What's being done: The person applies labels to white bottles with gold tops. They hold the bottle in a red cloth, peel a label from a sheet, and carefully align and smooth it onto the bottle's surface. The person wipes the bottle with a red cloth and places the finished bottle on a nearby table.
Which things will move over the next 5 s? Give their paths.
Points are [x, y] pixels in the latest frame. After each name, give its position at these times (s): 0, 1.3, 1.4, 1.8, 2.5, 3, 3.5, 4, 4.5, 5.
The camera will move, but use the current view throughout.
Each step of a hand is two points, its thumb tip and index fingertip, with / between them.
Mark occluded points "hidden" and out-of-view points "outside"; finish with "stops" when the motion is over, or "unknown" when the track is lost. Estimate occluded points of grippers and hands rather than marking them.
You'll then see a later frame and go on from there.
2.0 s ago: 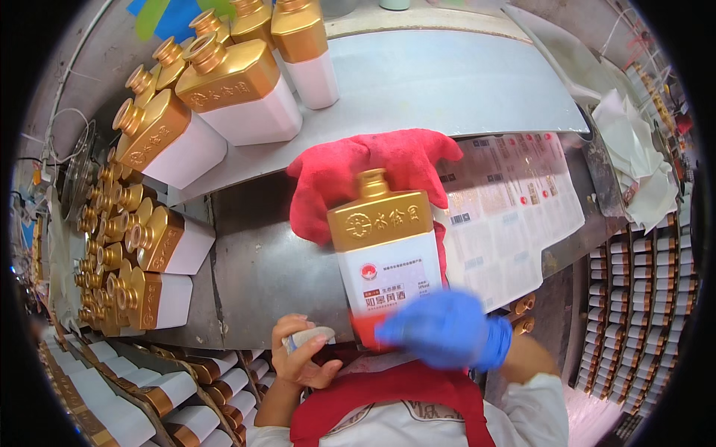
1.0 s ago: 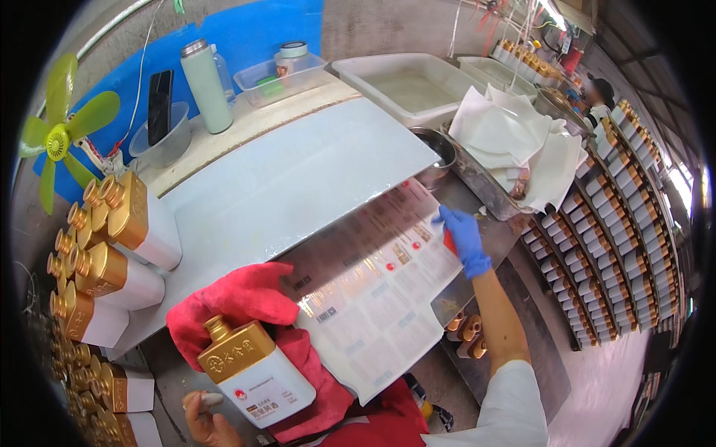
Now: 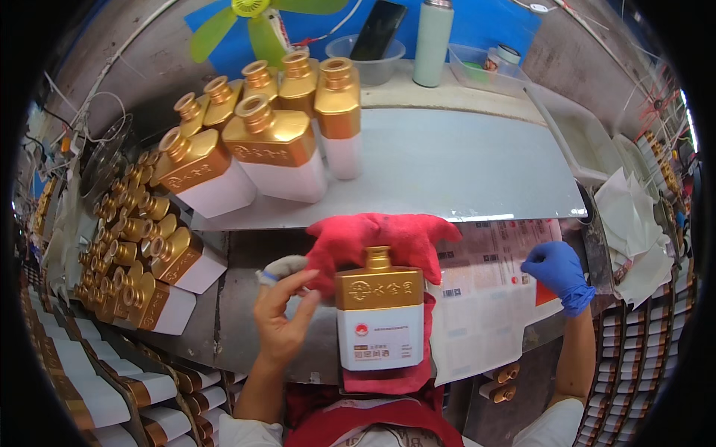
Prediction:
white bottle with gold top: [380, 316] [386, 315] [384, 303] stops
red plastic scraper: [545, 294] [446, 328] [445, 313] [454, 311] [453, 298] [451, 289] [446, 286] [443, 285] [440, 268] [440, 266]
small clear neck label: [524, 269] [456, 273] [456, 254] [436, 264] [382, 261] [383, 256] stops
left hand: [318, 296]/[314, 274] [348, 307]/[336, 271] [348, 300]/[333, 262] [347, 295]/[333, 258] [369, 268]/[364, 260] [369, 259]/[361, 256] [362, 255]/[353, 253] [357, 253]/[351, 244] [370, 258]/[376, 232] [369, 257]/[375, 236]
right hand: [530, 268]/[535, 266] [451, 282]/[449, 285] [448, 268]/[445, 274] [434, 271]/[433, 272] [405, 260]/[410, 259] [403, 248]/[408, 250] [400, 247]/[410, 248] [403, 248]/[411, 244] [391, 253]/[404, 214] [395, 251]/[402, 216]

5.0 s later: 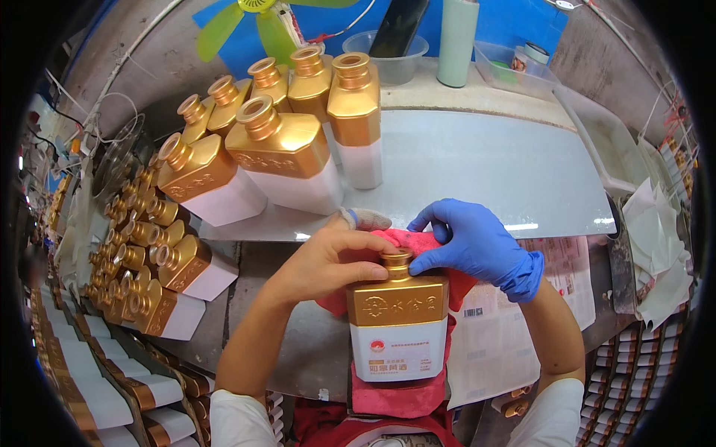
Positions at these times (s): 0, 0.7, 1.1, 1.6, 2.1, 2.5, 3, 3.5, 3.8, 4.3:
red plastic scraper: [461, 289] [471, 279] [461, 286] [481, 282] [466, 342] [447, 393] [473, 364] [464, 371] [454, 367] [469, 362]
left hand: [384, 278]/[392, 254] [379, 277]/[394, 253] [384, 275]/[392, 256] [370, 266]/[385, 238] [399, 359]/[379, 299] [412, 338]/[389, 283] [358, 304]/[352, 285] [389, 335]/[378, 303] [387, 307]/[379, 280] [377, 340]/[375, 307]
right hand: [414, 272]/[423, 231] [422, 262]/[422, 230] [412, 269]/[419, 228] [441, 245]/[431, 224] [432, 342]/[418, 267] [422, 314]/[420, 243] [453, 298]/[446, 229] [460, 315]/[441, 252] [461, 313]/[443, 254] [474, 313]/[468, 254]

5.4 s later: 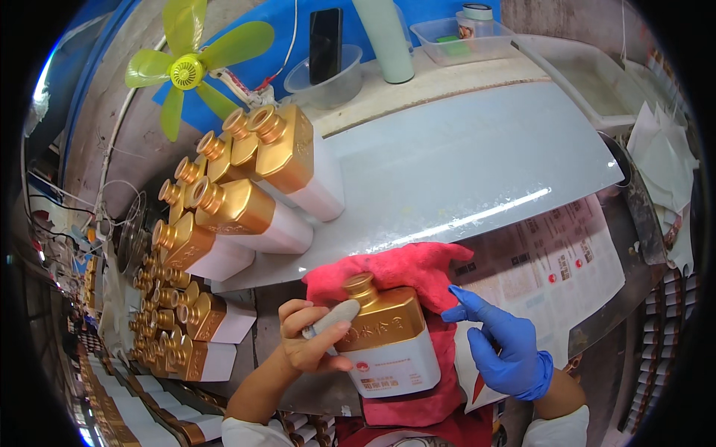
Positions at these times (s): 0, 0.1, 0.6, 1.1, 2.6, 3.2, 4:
white bottle with gold top: [385, 341] [386, 340] [384, 344] [381, 349] [556, 406] [554, 409] [550, 412]
white bottle with gold top: [219, 320] [219, 320] [219, 320] [219, 320] [219, 320] [219, 320] [337, 403]
red plastic scraper: [478, 387] [474, 384] [446, 328] [451, 303] [546, 419] [534, 421] [479, 421]
left hand: [358, 367]/[345, 323] [354, 367]/[338, 321] [336, 349]/[325, 290] [303, 355]/[306, 325] [271, 344]/[263, 328] [195, 333]/[182, 325] [308, 376]/[292, 370]
right hand: [475, 337]/[457, 291] [471, 334]/[451, 288] [387, 274]/[370, 265] [374, 290]/[376, 278] [565, 408]/[558, 415] [591, 386]/[591, 384] [458, 395]/[455, 354]

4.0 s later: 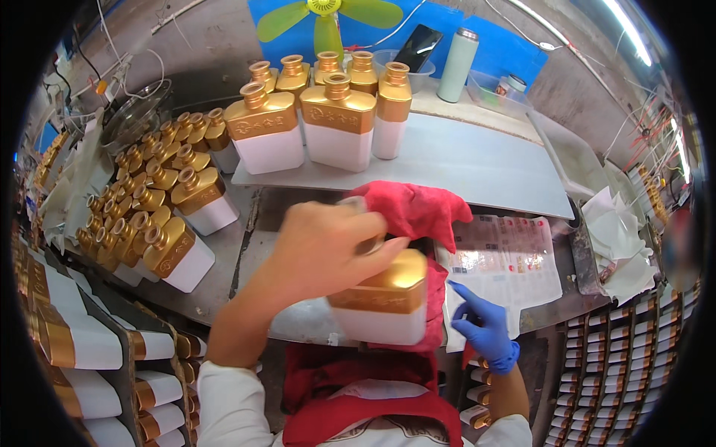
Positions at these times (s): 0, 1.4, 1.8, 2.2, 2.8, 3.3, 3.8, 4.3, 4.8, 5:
white bottle with gold top: [380, 293] [405, 265] [406, 265] [408, 265] [414, 259] [412, 263] [413, 262] [410, 264] stops
red plastic scraper: [469, 351] [496, 249] [481, 242] [496, 287] [461, 321] [457, 317] [456, 314] [464, 305] [457, 320] [455, 326]
clear label with text and barcode: hidden hidden hidden [472, 240] [411, 288] stops
left hand: [387, 244]/[367, 240] [398, 271]/[364, 219] [394, 273]/[367, 218] [402, 270]/[370, 219] [402, 285]/[393, 279] [394, 277]/[376, 250] [410, 285]/[374, 232] [402, 279]/[371, 233] stops
right hand: [451, 326]/[455, 286] [469, 226]/[468, 213] [459, 202]/[462, 191] [485, 253]/[487, 250] [432, 278]/[436, 273] [435, 273]/[443, 274] [434, 273]/[443, 271] [455, 260]/[459, 245] [423, 294]/[441, 257] [422, 294]/[442, 258]

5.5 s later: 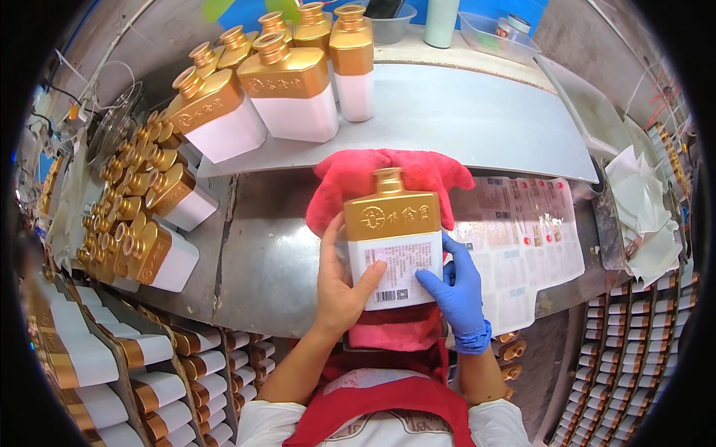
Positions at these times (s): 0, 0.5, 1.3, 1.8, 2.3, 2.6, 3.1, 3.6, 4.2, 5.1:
red plastic scraper: [444, 335] [441, 319] hidden hidden hidden [448, 317] hidden hidden hidden hidden
left hand: [382, 262]/[344, 212] [377, 263]/[343, 212] [377, 264]/[345, 212] [379, 271]/[343, 215] [351, 318]/[332, 279] [338, 280]/[323, 241] [377, 265]/[344, 219] [371, 266]/[339, 219] [379, 269]/[344, 221] unknown
right hand: [415, 276]/[437, 236] [424, 275]/[439, 237] [422, 267]/[439, 233] [424, 270]/[440, 234] [430, 269]/[443, 235] [446, 260]/[443, 240] [415, 275]/[436, 240] stops

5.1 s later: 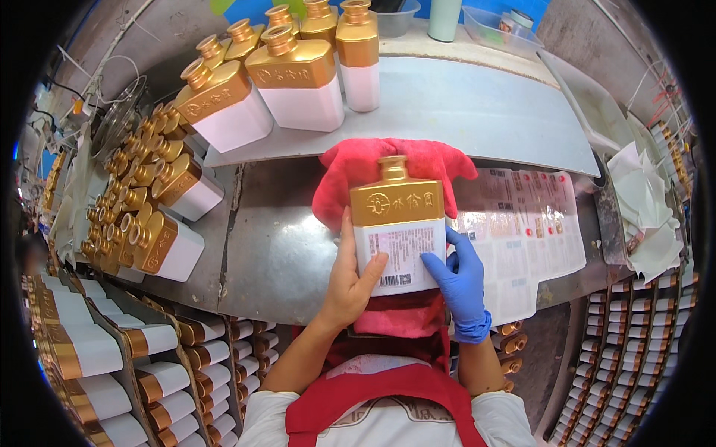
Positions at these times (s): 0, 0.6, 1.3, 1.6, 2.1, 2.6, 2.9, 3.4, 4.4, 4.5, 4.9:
red plastic scraper: hidden hidden hidden hidden hidden [487, 261] [447, 257] [470, 228] [391, 301] [382, 313] [384, 272]
right hand: [422, 260]/[439, 229] [420, 265]/[440, 229] [421, 254]/[438, 222] [422, 257]/[439, 223] [422, 248]/[438, 216] [517, 228]/[486, 224] [449, 264]/[464, 230] [464, 237]/[482, 212] [408, 315]/[387, 308] [401, 319]/[387, 307] [404, 297]/[378, 285]

